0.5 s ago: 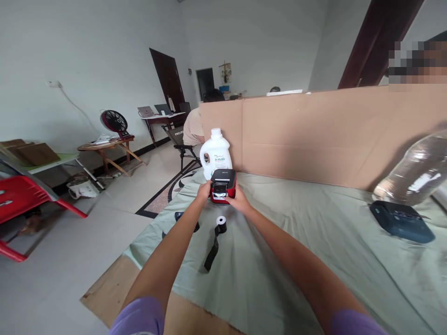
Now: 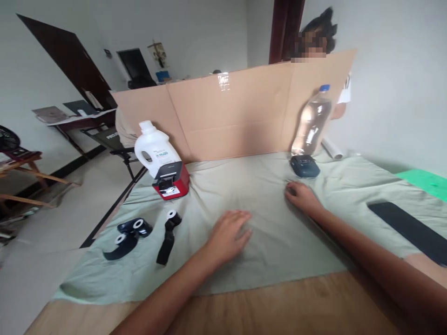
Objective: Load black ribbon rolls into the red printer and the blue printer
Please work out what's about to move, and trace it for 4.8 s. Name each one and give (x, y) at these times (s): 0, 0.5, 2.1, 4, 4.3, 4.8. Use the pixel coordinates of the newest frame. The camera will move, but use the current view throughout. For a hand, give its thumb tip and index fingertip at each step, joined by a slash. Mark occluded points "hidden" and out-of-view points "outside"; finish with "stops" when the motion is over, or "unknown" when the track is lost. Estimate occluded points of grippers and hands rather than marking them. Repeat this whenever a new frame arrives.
small dark blue printer: (305, 167) (303, 163) (250, 194) stops
right hand: (285, 193)/(284, 189) (294, 170)/(311, 163) (245, 207)/(262, 189) (245, 208)/(259, 193) stops

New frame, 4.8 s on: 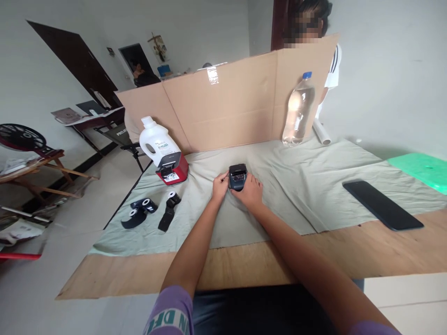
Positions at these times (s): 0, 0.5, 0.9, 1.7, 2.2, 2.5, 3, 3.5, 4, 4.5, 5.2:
black ribbon roll: (173, 198) (173, 198) (173, 198) (173, 198) (173, 199) (204, 179) (237, 166) (237, 172) (237, 176) hidden hidden
left hand: (227, 179)/(231, 172) (231, 168)/(233, 166) (236, 175)/(236, 171) (163, 202)/(162, 200) (176, 198)/(172, 197) (200, 175)/(200, 178) (240, 180)/(230, 173) (238, 185)/(233, 180) (238, 187)/(236, 184) (236, 187)/(235, 184) (229, 189)/(228, 181)
right hand: (234, 190)/(246, 177) (234, 191)/(246, 176) (234, 191)/(247, 175) (234, 190)/(247, 176) (234, 191)/(247, 177) (235, 178)/(238, 169) (242, 166)/(237, 163) (241, 168)/(239, 165) (243, 171)/(235, 171) (238, 174)/(235, 168) (239, 174)/(240, 166)

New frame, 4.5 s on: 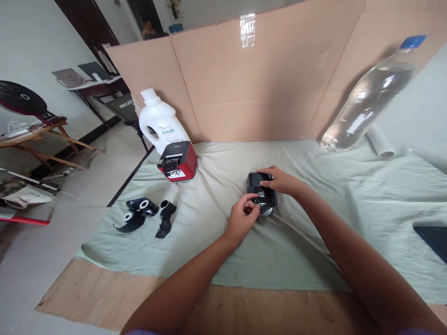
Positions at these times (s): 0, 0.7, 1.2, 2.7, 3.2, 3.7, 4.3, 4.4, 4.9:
red printer with black lid: (178, 161) (178, 161) (178, 161) (178, 161) (218, 164) (270, 195) (265, 196) stops
small dark blue printer: (262, 193) (262, 191) (273, 186) (344, 164) stops
left hand: (259, 205)/(258, 198) (249, 204)/(248, 192) (271, 202)/(262, 177) (162, 163)/(164, 163) (204, 168)/(203, 160) (258, 206)/(250, 189) (250, 208)/(244, 191) (249, 209)/(246, 193) (243, 198)/(241, 205)
right hand: (261, 182)/(257, 172) (263, 183)/(263, 171) (287, 179)/(277, 183) (183, 177)/(191, 154) (218, 185)/(236, 151) (273, 222)/(296, 184) (271, 222)/(290, 184) (271, 222)/(289, 185) (271, 222)/(287, 185)

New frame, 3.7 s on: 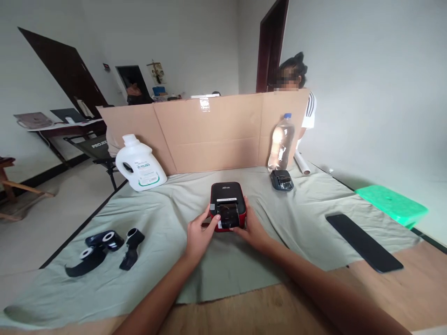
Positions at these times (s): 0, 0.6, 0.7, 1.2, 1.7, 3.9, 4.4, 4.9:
red printer with black lid: (228, 207) (223, 209) (223, 210) (223, 210) (222, 213) (217, 214) (222, 212) (222, 212)
black ribbon roll: (135, 237) (135, 237) (135, 237) (135, 237) (135, 237) (137, 231) (225, 193) (220, 199)
left hand: (216, 215)/(212, 204) (211, 218)/(207, 206) (210, 219)/(208, 208) (205, 211)/(206, 219) (203, 215)/(210, 209) (201, 216)/(209, 206) (203, 218)/(209, 208) (222, 223)/(225, 214)
right hand: (231, 229)/(243, 195) (230, 229)/(240, 196) (230, 229)/(239, 196) (230, 229)/(239, 197) (236, 197)/(231, 196) (135, 230)/(125, 231) (218, 195)/(216, 192) (217, 196)/(214, 195)

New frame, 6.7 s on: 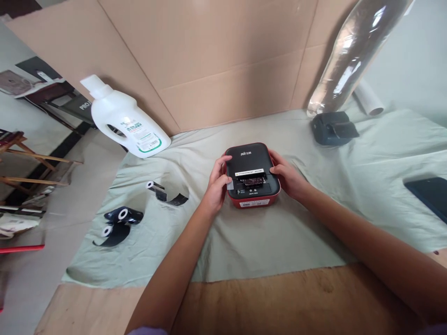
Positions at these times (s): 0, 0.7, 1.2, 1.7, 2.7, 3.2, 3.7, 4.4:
red printer with black lid: (251, 175) (251, 174) (251, 177) (252, 176) (148, 157) stops
small dark blue printer: (333, 128) (333, 128) (333, 128) (333, 128) (333, 128) (333, 128) (331, 132) (291, 151)
left hand: (231, 179)/(231, 158) (230, 177)/(232, 155) (231, 180)/(230, 168) (234, 180)/(227, 157) (133, 166)/(140, 151) (137, 171)/(131, 151) (247, 235)/(267, 220) (251, 238)/(266, 223)

